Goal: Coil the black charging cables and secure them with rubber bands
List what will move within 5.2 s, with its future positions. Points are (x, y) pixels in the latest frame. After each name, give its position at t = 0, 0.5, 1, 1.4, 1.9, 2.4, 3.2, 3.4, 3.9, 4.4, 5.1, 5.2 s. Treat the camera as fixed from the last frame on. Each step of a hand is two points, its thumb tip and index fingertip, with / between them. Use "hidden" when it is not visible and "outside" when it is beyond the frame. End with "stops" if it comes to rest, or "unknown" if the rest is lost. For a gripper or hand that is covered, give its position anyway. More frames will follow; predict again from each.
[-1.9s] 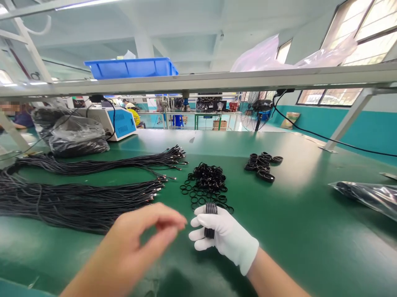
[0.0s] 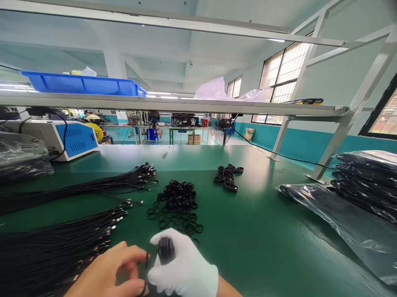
black charging cable: (166, 252) (155, 271) (157, 262) (155, 278) (151, 273) outside (136, 275) (135, 278) (133, 281) (136, 276) (131, 291) (128, 281)
black rubber band: (147, 269) (168, 285) (156, 265) (156, 268) (157, 272) (156, 285) hidden hidden hidden (156, 262) (151, 275) hidden
left hand: (142, 278)/(153, 262) outside/(168, 261) (148, 260)/(150, 273) outside (162, 261)/(157, 259) (150, 263)/(164, 247) (158, 262)/(149, 273) (145, 261)/(151, 257) (140, 265)/(154, 256) (140, 253)/(145, 255) (140, 276)/(152, 248) (143, 271)/(150, 248)
right hand: (154, 281)/(154, 242) outside/(168, 228) (153, 296)/(154, 262) outside/(153, 269) outside/(159, 261) (163, 271)/(135, 281) (145, 292)/(146, 265) (145, 294)/(145, 265) outside/(139, 268) (160, 268)/(145, 259) (160, 261)/outside (154, 270)/(142, 276)

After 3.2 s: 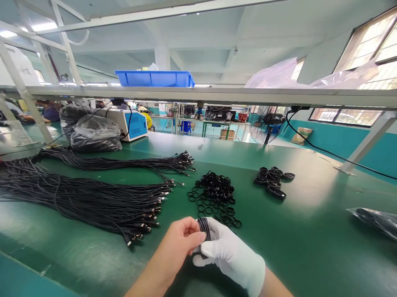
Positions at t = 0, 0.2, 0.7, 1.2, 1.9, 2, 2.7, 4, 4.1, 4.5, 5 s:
black charging cable: (203, 234) (202, 236) (200, 238) (206, 234) (203, 243) (196, 236) (211, 217) (291, 194) stops
black rubber band: hidden hidden hidden (207, 232) (203, 240) hidden hidden hidden hidden hidden hidden
left hand: (206, 233)/(199, 239) (194, 228)/(198, 227) (189, 230)/(200, 227) (193, 220)/(195, 223) (196, 237)/(201, 220) (197, 235)/(198, 219) (186, 211)/(189, 213) (189, 247)/(193, 248) (169, 243)/(174, 245) (91, 228)/(100, 228) (140, 234)/(147, 236)
right hand: (200, 250)/(195, 231) (200, 252)/(194, 231) (198, 267)/(190, 231) (213, 238)/(196, 226) (211, 232)/(187, 251) (204, 238)/(192, 238) (210, 221)/(214, 202) unknown

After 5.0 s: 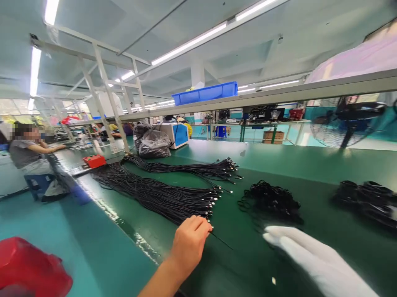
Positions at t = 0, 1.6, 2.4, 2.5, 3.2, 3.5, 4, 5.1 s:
black charging cable: (215, 235) (316, 269) (348, 245) (338, 245) (305, 261) (297, 262) (297, 253) (283, 256)
right hand: (284, 246)/(274, 230) (309, 220)/(284, 218) (353, 218)/(342, 225) (333, 216)/(329, 224) (336, 252)/(306, 244) (300, 254)/(279, 249) (320, 247)/(298, 243) (282, 234)/(264, 225)

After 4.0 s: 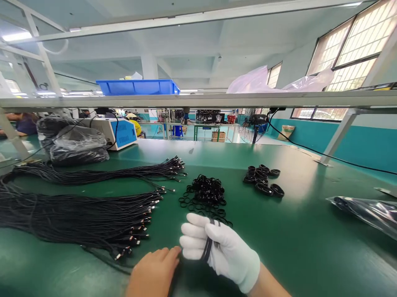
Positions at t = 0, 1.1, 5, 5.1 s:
black charging cable: (208, 243) (201, 249) (194, 282) (194, 273)
left hand: (174, 258)/(182, 258) (178, 286)/(184, 295) (185, 267)/(198, 274) (183, 265)/(197, 266)
right hand: (213, 237)/(203, 237) (196, 231)/(188, 225) outside/(172, 256) outside/(172, 262)

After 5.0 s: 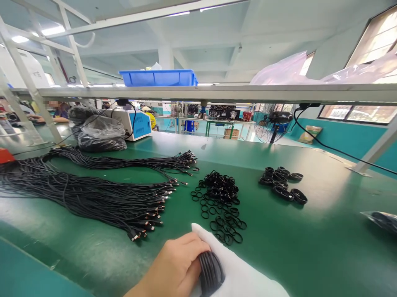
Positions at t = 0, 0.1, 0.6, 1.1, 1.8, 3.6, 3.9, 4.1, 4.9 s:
black charging cable: (210, 271) (210, 263) (209, 254) (204, 262) (207, 252) (211, 238) (202, 243) (209, 233) (220, 242)
black rubber band: hidden hidden hidden hidden hidden (204, 243) (203, 243) (203, 242) (206, 250)
left hand: (201, 256)/(214, 265) (199, 253)/(212, 257) (202, 251)/(207, 246) (188, 254)/(205, 253) (190, 247)/(202, 236) (196, 255)/(210, 229) unknown
right hand: (200, 288)/(187, 243) (197, 286)/(187, 249) (198, 284)/(192, 281) outside/(194, 293) (197, 282)/(197, 273) (202, 257)/(206, 217) (202, 264)/(206, 211) (202, 252)/(200, 226) (220, 288)/(206, 237)

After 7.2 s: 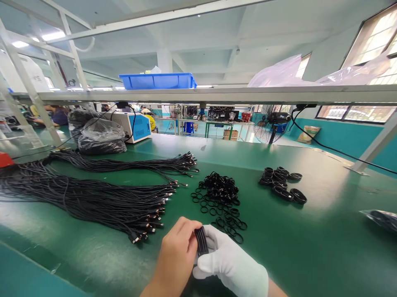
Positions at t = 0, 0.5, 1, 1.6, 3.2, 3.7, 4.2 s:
black charging cable: (201, 242) (200, 241) (205, 242) (209, 245) (284, 190) hidden hidden
left hand: (190, 236)/(203, 229) (189, 231)/(199, 231) (192, 226)/(197, 230) (195, 235)/(203, 218) unknown
right hand: (198, 273)/(192, 237) (198, 270)/(189, 235) (210, 254)/(195, 235) (217, 240)/(190, 252) (285, 190)/(289, 187) unknown

